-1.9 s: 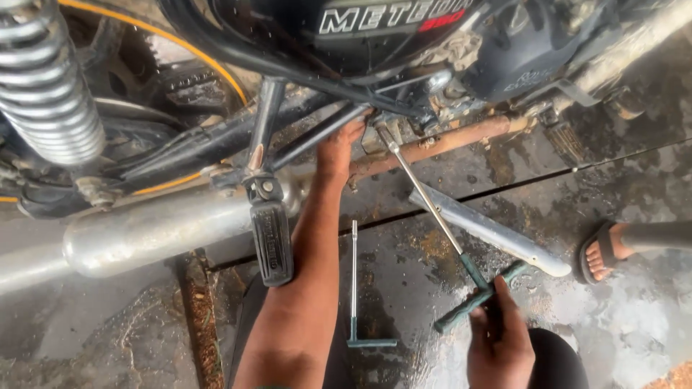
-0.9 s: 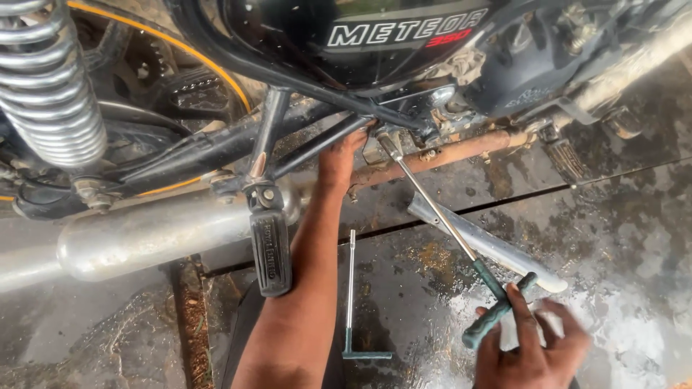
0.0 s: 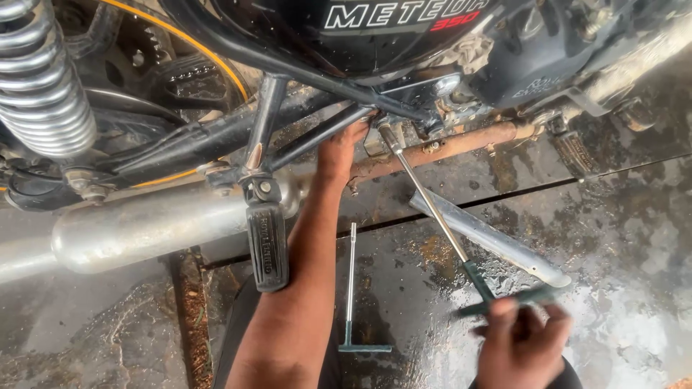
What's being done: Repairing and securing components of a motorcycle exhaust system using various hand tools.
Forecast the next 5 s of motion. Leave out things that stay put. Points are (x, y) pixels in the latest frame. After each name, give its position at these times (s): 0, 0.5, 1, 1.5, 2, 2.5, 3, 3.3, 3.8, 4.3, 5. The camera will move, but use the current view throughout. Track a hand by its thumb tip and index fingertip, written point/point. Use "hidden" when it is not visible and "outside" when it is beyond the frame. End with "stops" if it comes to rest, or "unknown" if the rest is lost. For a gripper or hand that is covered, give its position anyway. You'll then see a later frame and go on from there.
large green T-handle socket wrench: (449, 232) (448, 224) (435, 227) (445, 231) (451, 227) (442, 229) (445, 236) (433, 230) stops
right hand: (498, 297)/(503, 301) (488, 319)/(513, 285) (495, 304)/(494, 297) (463, 306)/(498, 299) (512, 301)/(508, 284) (472, 267)/(464, 268) (457, 281)/(463, 265) (450, 269)/(454, 254) (465, 268)/(447, 264) (448, 271)/(455, 258) (468, 256)/(445, 261)

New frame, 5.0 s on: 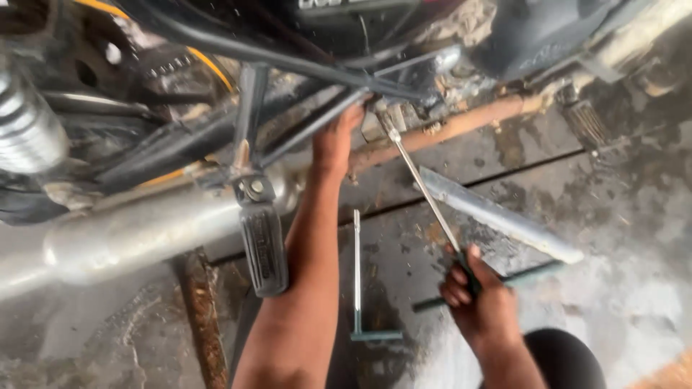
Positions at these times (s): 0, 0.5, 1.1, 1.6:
right hand: (476, 243)/(452, 249) (461, 264)/(470, 248) (473, 248)/(451, 266) (468, 244)/(443, 253)

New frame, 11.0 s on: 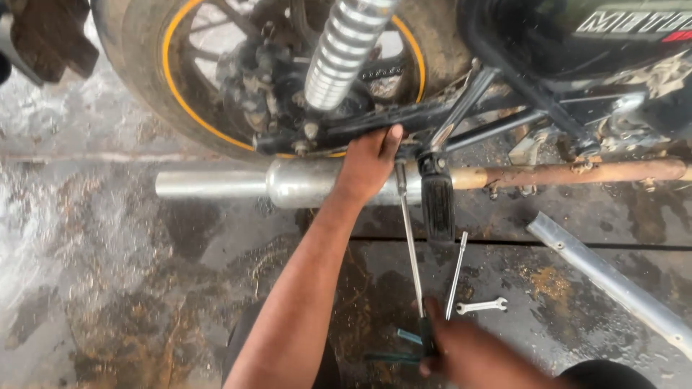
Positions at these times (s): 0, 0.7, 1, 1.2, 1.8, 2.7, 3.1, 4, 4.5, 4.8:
large green T-handle socket wrench: hidden (419, 259) (412, 265) (411, 265) (428, 258) (406, 300) (430, 332) (402, 313) stops
small silver open-ended spanner: (482, 306) (482, 306) (482, 306) (482, 306) (482, 306) (482, 306) (482, 306) (527, 255) (401, 131) (403, 125)
left hand: (403, 127)/(395, 135) (399, 123)/(396, 131) (403, 125)/(398, 133) (402, 129)/(398, 135) (398, 124)/(399, 141) (405, 147)/(405, 145) (401, 151)/(403, 144) (404, 143)/(408, 137) (393, 143)/(401, 139) (387, 137)/(398, 137)

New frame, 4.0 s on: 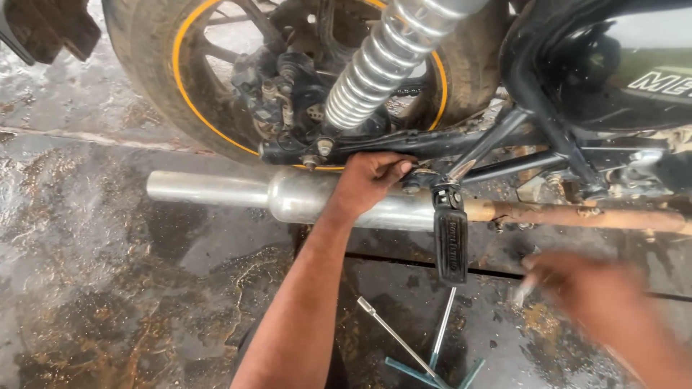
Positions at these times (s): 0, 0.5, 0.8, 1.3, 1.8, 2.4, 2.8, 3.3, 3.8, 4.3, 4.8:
large green T-handle socket wrench: (405, 346) (405, 346) (405, 346) (405, 346) (405, 346) (397, 342) (423, 308) (410, 301) (412, 308) (408, 301) (408, 296)
small silver open-ended spanner: (526, 286) (410, 153) (412, 148) (417, 138) (401, 148) (402, 147) (402, 142) (399, 142) (395, 149) (388, 149) (385, 144)
left hand: (411, 165)/(415, 159) (399, 164)/(407, 160) (394, 158)/(404, 158) (400, 163)/(410, 154) (408, 159)/(406, 159) (408, 158)/(398, 166) (407, 158)/(398, 168) (404, 159)/(399, 167) (401, 161)/(396, 170) (402, 161)/(396, 171) (399, 158)/(403, 158)
right hand: (540, 279)/(531, 268) (430, 141)/(410, 129) (403, 132)/(389, 116) (412, 144)/(417, 134) (496, 284)/(500, 295) (424, 370)/(424, 359) (446, 380)/(429, 356) (425, 351)/(402, 325) (425, 345)/(400, 323) (411, 380)/(391, 325) (413, 386)/(388, 361)

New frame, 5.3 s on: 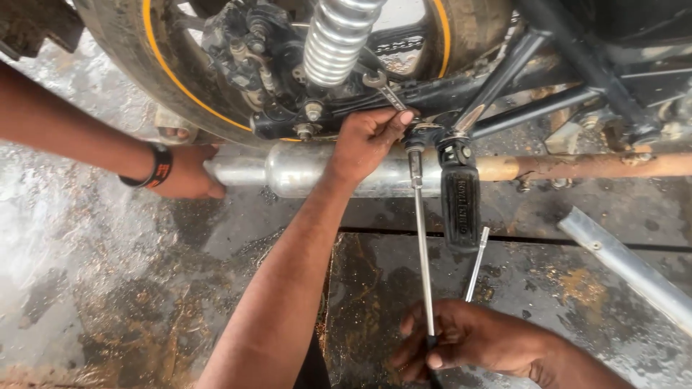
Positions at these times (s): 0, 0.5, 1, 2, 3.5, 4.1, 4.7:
small silver open-ended spanner: (394, 98) (393, 93) (390, 90) (390, 95) (381, 97) (379, 98) (383, 82)
left hand: (412, 114)/(415, 123) (412, 112)/(413, 125) (408, 111)/(409, 127) (408, 114)/(405, 133) (414, 117)/(413, 126) (413, 118)/(414, 113) (413, 108)/(411, 103)
right hand: (427, 361)/(401, 339) (423, 358)/(408, 342) (421, 364)/(414, 349) (419, 370)/(420, 350) (417, 373)/(390, 339) (422, 368)/(407, 339) (425, 370)/(420, 344)

